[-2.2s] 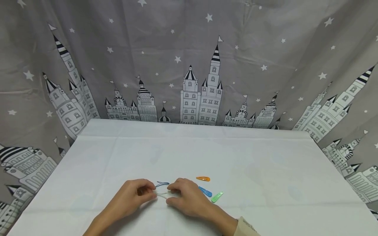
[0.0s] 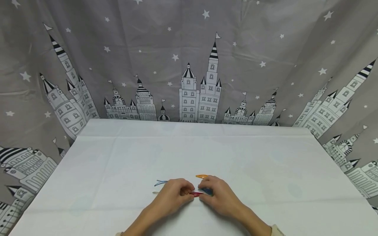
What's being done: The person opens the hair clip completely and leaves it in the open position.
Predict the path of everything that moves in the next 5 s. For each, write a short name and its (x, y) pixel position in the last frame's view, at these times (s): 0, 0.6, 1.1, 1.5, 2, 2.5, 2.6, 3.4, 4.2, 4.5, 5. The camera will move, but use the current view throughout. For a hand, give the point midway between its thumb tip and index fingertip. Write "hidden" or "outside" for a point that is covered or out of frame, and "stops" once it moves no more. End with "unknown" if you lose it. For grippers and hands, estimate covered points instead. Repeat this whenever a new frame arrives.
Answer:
red snap hair clip: (196, 194) (195, 194) (195, 195) (196, 196) (195, 196) (195, 195) (195, 193) (186, 180) (184, 176) stops
left hand: (188, 194) (188, 195) (187, 196) (187, 196) (187, 196) (186, 195) (186, 194) (178, 182) (176, 177) stops
right hand: (192, 193) (191, 195) (191, 196) (191, 196) (191, 197) (191, 195) (191, 194) (180, 182) (178, 177) stops

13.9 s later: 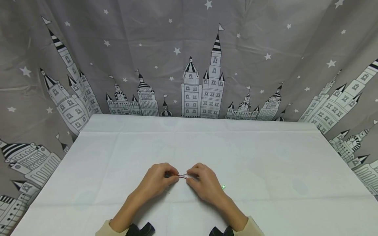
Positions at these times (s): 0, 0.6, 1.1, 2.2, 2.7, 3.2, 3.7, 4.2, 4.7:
left hand: (172, 176) (173, 175) (174, 173) (190, 177) (197, 180) (198, 181) (199, 182) stops
right hand: (180, 176) (181, 175) (184, 172) (201, 177) (209, 180) (207, 182) (206, 185) stops

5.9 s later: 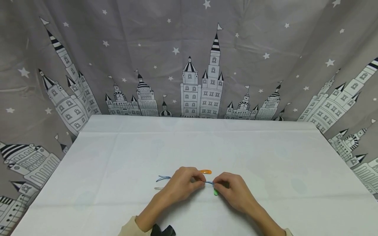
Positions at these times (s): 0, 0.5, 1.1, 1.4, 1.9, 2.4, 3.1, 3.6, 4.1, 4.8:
light blue snap hair clip: (209, 183) (208, 183) (198, 186) (194, 186) (190, 184) (190, 184) (191, 185) (191, 188) (192, 190) (191, 193)
left hand: (197, 183) (197, 185) (189, 187) (186, 188) (182, 186) (182, 186) (183, 186) (183, 189) (184, 192) (183, 194)
right hand: (205, 185) (206, 185) (196, 188) (191, 188) (186, 188) (187, 187) (187, 187) (187, 189) (186, 192) (186, 194)

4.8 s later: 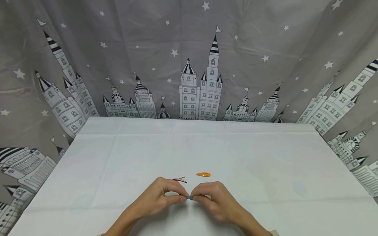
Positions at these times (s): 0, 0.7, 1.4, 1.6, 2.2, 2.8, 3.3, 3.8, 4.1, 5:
light blue snap hair clip: (190, 197) (188, 194) (188, 192) (188, 191) (186, 190) (183, 191) (181, 191) stops
left hand: (181, 198) (181, 194) (179, 193) (179, 192) (176, 192) (173, 191) (172, 191) (169, 190) (167, 190) (166, 191)
right hand: (185, 197) (185, 196) (185, 194) (185, 194) (184, 192) (182, 193) (181, 192) (179, 191) stops

